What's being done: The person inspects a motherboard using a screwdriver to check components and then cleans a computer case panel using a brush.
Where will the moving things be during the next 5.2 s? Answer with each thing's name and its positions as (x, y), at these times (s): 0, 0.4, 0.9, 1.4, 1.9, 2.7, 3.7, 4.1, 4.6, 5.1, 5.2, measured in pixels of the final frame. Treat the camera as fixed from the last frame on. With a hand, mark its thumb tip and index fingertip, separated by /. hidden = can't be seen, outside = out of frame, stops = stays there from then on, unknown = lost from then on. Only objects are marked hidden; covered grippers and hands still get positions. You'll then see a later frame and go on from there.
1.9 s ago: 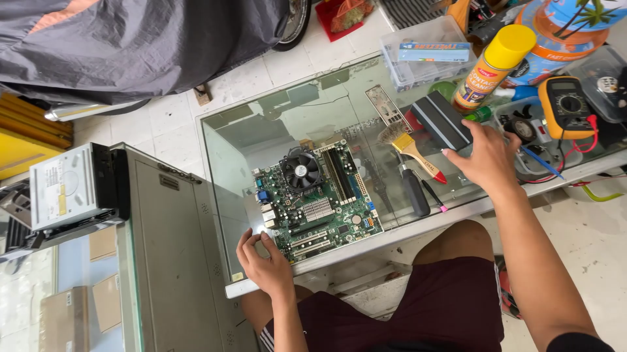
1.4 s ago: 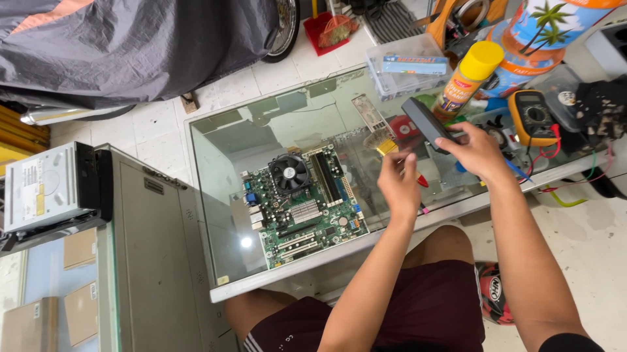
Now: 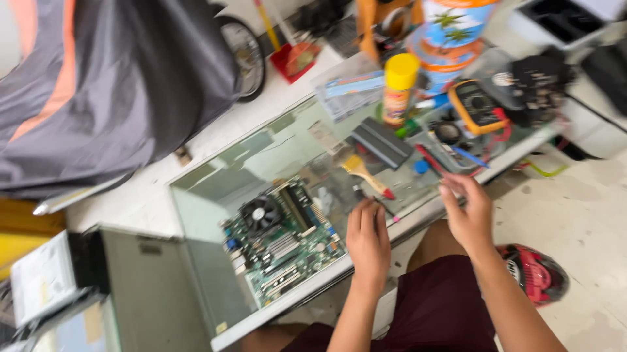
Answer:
green motherboard with fan: (281, 242) (281, 242) (281, 242) (278, 246) (290, 254) (288, 255) (288, 255) (288, 255) (287, 254) (297, 247) (297, 245)
small screwdriver with pink cap: (386, 209) (386, 209) (386, 209) (386, 209) (386, 209) (386, 209) (359, 241) (349, 265) (343, 252) (332, 248) (329, 241)
left hand: (381, 212)/(379, 211) (301, 330)/(299, 327) (219, 326)/(214, 316) (220, 272)/(220, 266) (217, 268)/(224, 264) (217, 268)/(223, 270) (269, 282)/(279, 283) (284, 297)/(285, 293) (216, 278)/(219, 274) (207, 264)/(208, 262) (211, 267)/(211, 265)
right hand: (437, 190)/(442, 178) (380, 248)/(382, 239) (324, 203)/(323, 192) (247, 245)/(241, 209) (300, 203)/(306, 183) (364, 170)/(364, 166) (359, 247)/(351, 240) (346, 272)/(339, 264) (339, 257)/(336, 245) (330, 254)/(326, 245) (327, 247)/(323, 237)

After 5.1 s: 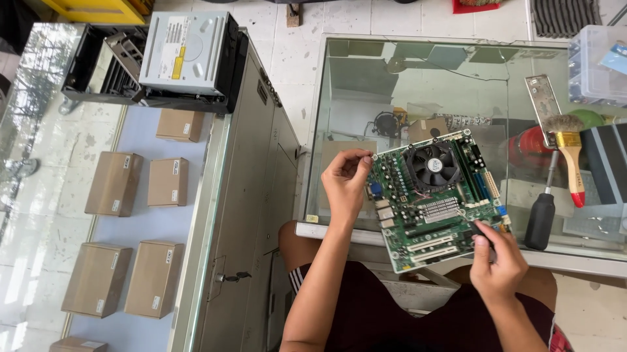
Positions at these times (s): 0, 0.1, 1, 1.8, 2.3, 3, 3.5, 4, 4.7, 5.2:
green motherboard with fan: (438, 200) (441, 199) (439, 208) (441, 211) (447, 210) (441, 208) (440, 209) (447, 204) stops
small screwdriver with pink cap: (480, 231) (486, 223) (445, 253) (469, 254) (518, 256) (496, 230) (507, 242) (518, 252) (509, 254) (520, 256)
left hand: (369, 157)/(371, 155) (368, 162)/(370, 160) (418, 201)/(423, 197) (416, 191)/(419, 184) (441, 236)/(442, 233) (408, 193)/(413, 188) (421, 190)/(420, 185) (415, 197)/(416, 194) (423, 190)/(419, 188) (425, 184)/(421, 183)
right hand: (481, 236)/(480, 224) (488, 229)/(487, 216) (448, 262)/(444, 249) (471, 262)/(467, 249) (513, 263)/(516, 251) (487, 227)/(472, 227) (495, 239)/(482, 238) (504, 247)/(492, 246) (496, 250)/(482, 252) (504, 253)/(493, 256)

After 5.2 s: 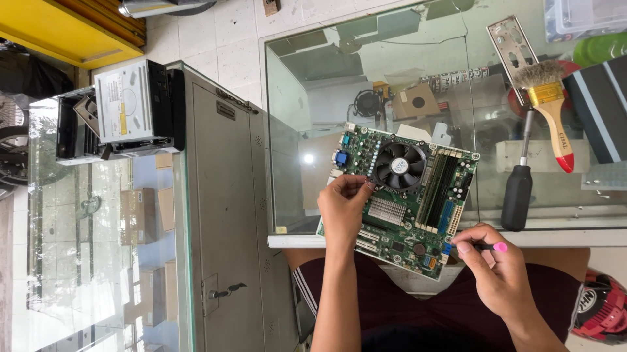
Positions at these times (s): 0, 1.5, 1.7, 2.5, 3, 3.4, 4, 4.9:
green motherboard with fan: (399, 198) (398, 197) (399, 199) (382, 207) (381, 205) (380, 206) (386, 206) (387, 203)
small screwdriver with pink cap: (480, 245) (494, 241) (483, 217) (392, 178) (380, 185) (378, 189) hidden hidden
left hand: (371, 183)/(368, 182) (369, 178)/(372, 178) (366, 183)/(370, 181) (363, 203)/(365, 189) (364, 195)/(366, 191) stops
right hand: (462, 244)/(453, 247) (475, 236)/(466, 235) (494, 212)/(464, 212) (378, 178)/(389, 173) (369, 187)/(378, 181) (368, 193)/(374, 187) (373, 194)/(380, 180) (381, 190)/(392, 184)

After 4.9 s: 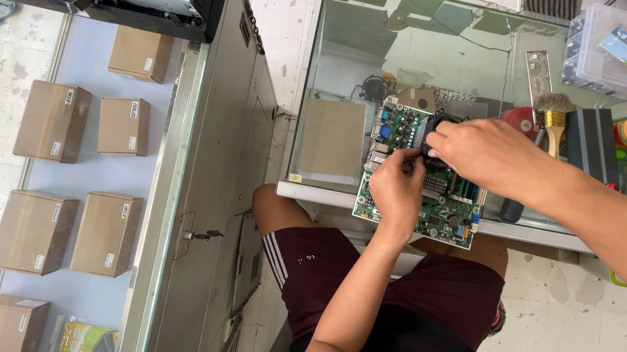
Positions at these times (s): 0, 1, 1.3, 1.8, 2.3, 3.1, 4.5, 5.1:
green motherboard with fan: (425, 174) (410, 145) (417, 136) (403, 137) (404, 161) stops
small screwdriver with pink cap: hidden (484, 267) (537, 260) (577, 187) (539, 214) (589, 254) (555, 242) outside
large black-handled screwdriver: (512, 207) (512, 207) (512, 207) (512, 207) (528, 189) (562, 211) stops
left hand: (417, 159)/(417, 155) (445, 165)/(468, 112) (420, 154)/(477, 134) (424, 167)/(460, 123) (459, 148)/(424, 104) (516, 194)/(519, 184) (501, 161)/(514, 164) (527, 259)/(510, 258)
right hand: (435, 157)/(451, 153) (490, 270)/(488, 272) (530, 271)/(542, 266) (564, 179)/(569, 179) (512, 208)/(535, 214) (552, 237)/(579, 255) (532, 226)/(550, 247) outside

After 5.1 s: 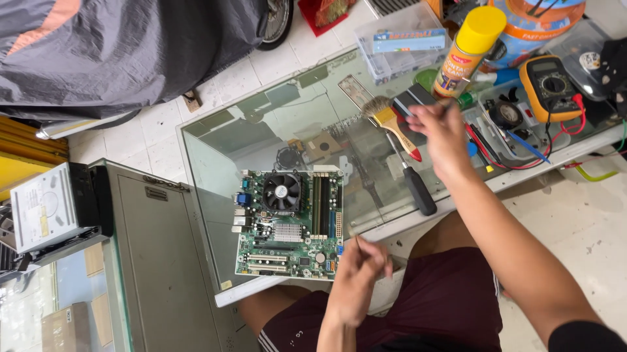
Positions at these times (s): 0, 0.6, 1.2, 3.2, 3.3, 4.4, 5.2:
small screwdriver with pink cap: (419, 104) hidden hidden (458, 44) (455, 43) (406, 42) (380, 64)
blue tweezers package: (409, 41) (379, 54) (343, 144) (359, 145) stops
clear plastic compartment box: (403, 45) (403, 45) (403, 45) (406, 47) (406, 47) (389, 61) (405, 55)
thin blue tool: hidden hidden (378, 68) (350, 179) (352, 177) (377, 165) (377, 165)
left hand: (384, 254)/(374, 261) (352, 316)/(347, 309) (358, 304)/(356, 294) (382, 206)/(385, 196) (380, 166)/(384, 158) (373, 67)/(377, 61) (312, 219)/(271, 207)
right hand: (422, 110)/(430, 112) (392, 64)/(397, 45) (356, 153)/(359, 133) (428, 78)/(432, 77) (451, 67)/(439, 66) (411, 13)/(422, 18) (372, 76)/(394, 58)

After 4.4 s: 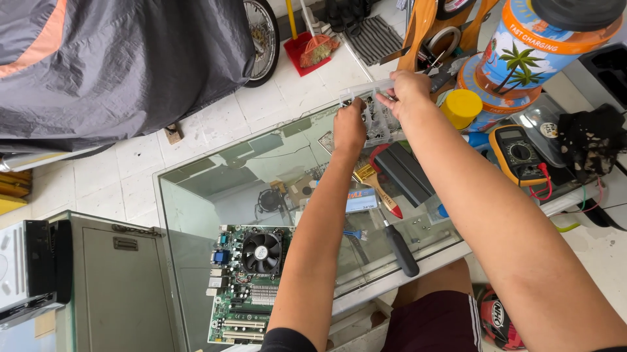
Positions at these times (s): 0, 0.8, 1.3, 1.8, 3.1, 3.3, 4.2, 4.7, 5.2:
green motherboard with fan: (251, 284) (273, 284) (265, 279) (244, 286) (266, 276) (269, 276) (275, 287) (280, 281) (286, 286)
small screwdriver with pink cap: (388, 96) (364, 115) (344, 224) (350, 207) (368, 308) (372, 331) (428, 232) (441, 246) (455, 261)
large black-handled screwdriver: (398, 244) (398, 244) (398, 244) (398, 244) (398, 244) (398, 244) (400, 232) (398, 251) (408, 260)
clear plastic compartment box: (372, 112) (388, 110) (387, 117) stops
left hand: (358, 117)/(361, 111) (298, 276)/(256, 263) (282, 271)/(243, 236) (241, 283)/(200, 245) (292, 279)/(267, 233) (292, 274)/(262, 235) (319, 351)/(288, 322) (358, 312)/(316, 297) (375, 302)/(351, 282)
right hand: (393, 72)/(403, 76) (357, 126)/(378, 111) (347, 223)/(348, 215) (357, 211)/(360, 209) (344, 321)/(359, 325) (354, 326)/(368, 330) (408, 239)/(428, 243) (401, 261)/(414, 263) (421, 267)/(441, 274)

